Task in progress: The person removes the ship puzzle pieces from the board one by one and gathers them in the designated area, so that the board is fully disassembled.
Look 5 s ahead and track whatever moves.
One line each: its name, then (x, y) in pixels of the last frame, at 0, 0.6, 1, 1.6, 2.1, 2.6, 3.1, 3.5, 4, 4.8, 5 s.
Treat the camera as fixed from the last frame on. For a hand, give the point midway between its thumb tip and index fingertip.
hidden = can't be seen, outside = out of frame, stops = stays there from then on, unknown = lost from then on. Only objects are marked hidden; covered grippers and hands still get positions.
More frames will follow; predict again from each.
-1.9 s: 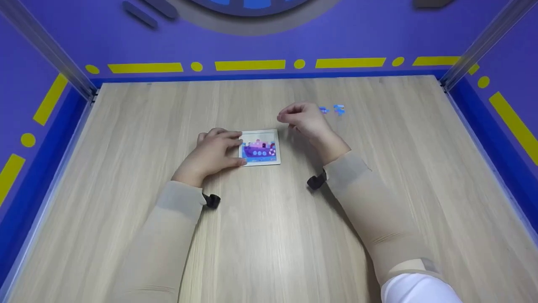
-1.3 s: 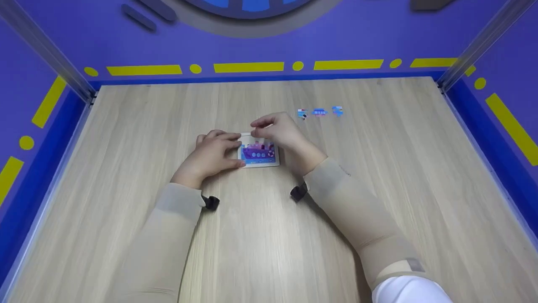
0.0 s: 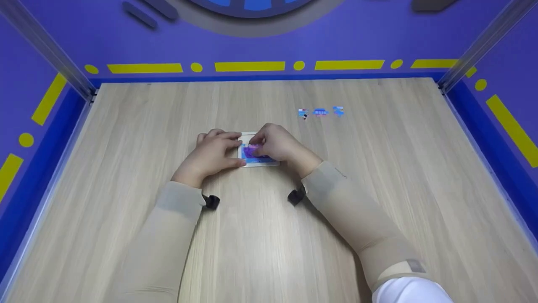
blue and purple ship bow puzzle piece: (248, 149) (248, 148) (248, 148) (248, 147) (247, 147) (247, 147) (247, 146) (253, 140) (275, 128) (307, 128) (307, 130)
right hand: (255, 152) (254, 152) (255, 151) (255, 150) (255, 151) (255, 151) (257, 149) (262, 142) (283, 131) (314, 131) (315, 134)

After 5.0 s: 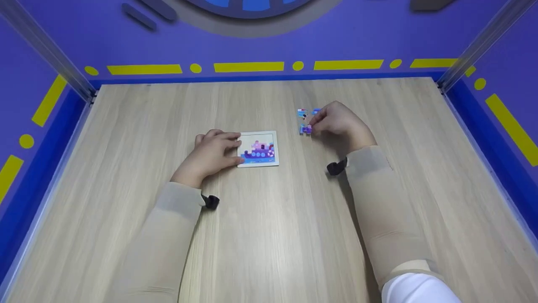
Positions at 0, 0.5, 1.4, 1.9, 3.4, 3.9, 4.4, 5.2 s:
right hand: (315, 134) (314, 132) (314, 129) (297, 125) (266, 151) (266, 152) (264, 148) (263, 148)

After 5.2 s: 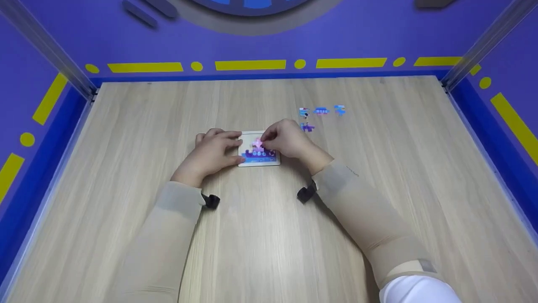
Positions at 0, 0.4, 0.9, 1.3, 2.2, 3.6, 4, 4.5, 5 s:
pink pig character puzzle piece: (258, 145) (257, 145) (258, 145) (259, 143) (268, 136) (320, 118) (324, 121) stops
right hand: (265, 147) (264, 148) (265, 147) (266, 148) (276, 136) (327, 120) (331, 122) stops

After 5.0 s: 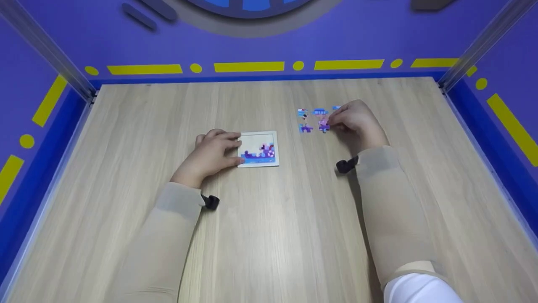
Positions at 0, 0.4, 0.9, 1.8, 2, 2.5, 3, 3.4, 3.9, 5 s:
right hand: (330, 127) (330, 127) (323, 121) (279, 141) (277, 145) (275, 150) (276, 155) (275, 153) stops

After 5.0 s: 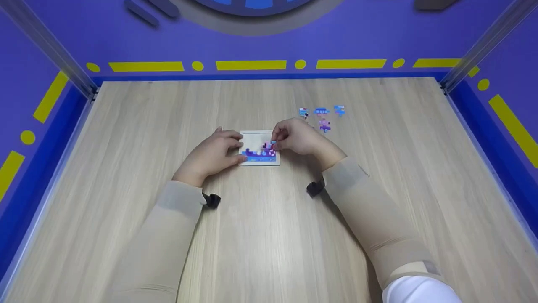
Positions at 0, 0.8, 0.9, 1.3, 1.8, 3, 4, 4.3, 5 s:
pink and dark purple ship stern puzzle piece: (269, 146) (271, 139) (272, 137) (294, 120) (331, 110) (345, 124) stops
right hand: (277, 149) (279, 142) (280, 140) (301, 122) (338, 113) (349, 122) (339, 106) (300, 106) (255, 131)

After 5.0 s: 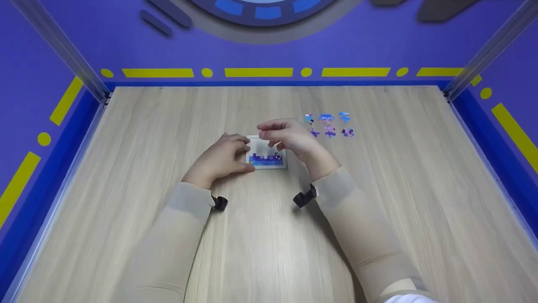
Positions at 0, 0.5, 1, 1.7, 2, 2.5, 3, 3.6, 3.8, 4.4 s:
blue sea and hull corner puzzle piece: (255, 161) (255, 161) (255, 160) (255, 159) (254, 158) (255, 157) (268, 152) (303, 146) (310, 147) (316, 150)
right hand: (263, 135) (262, 158) (262, 165) (263, 165) (262, 162) (261, 159) (276, 152) (310, 147) (316, 148) (322, 150)

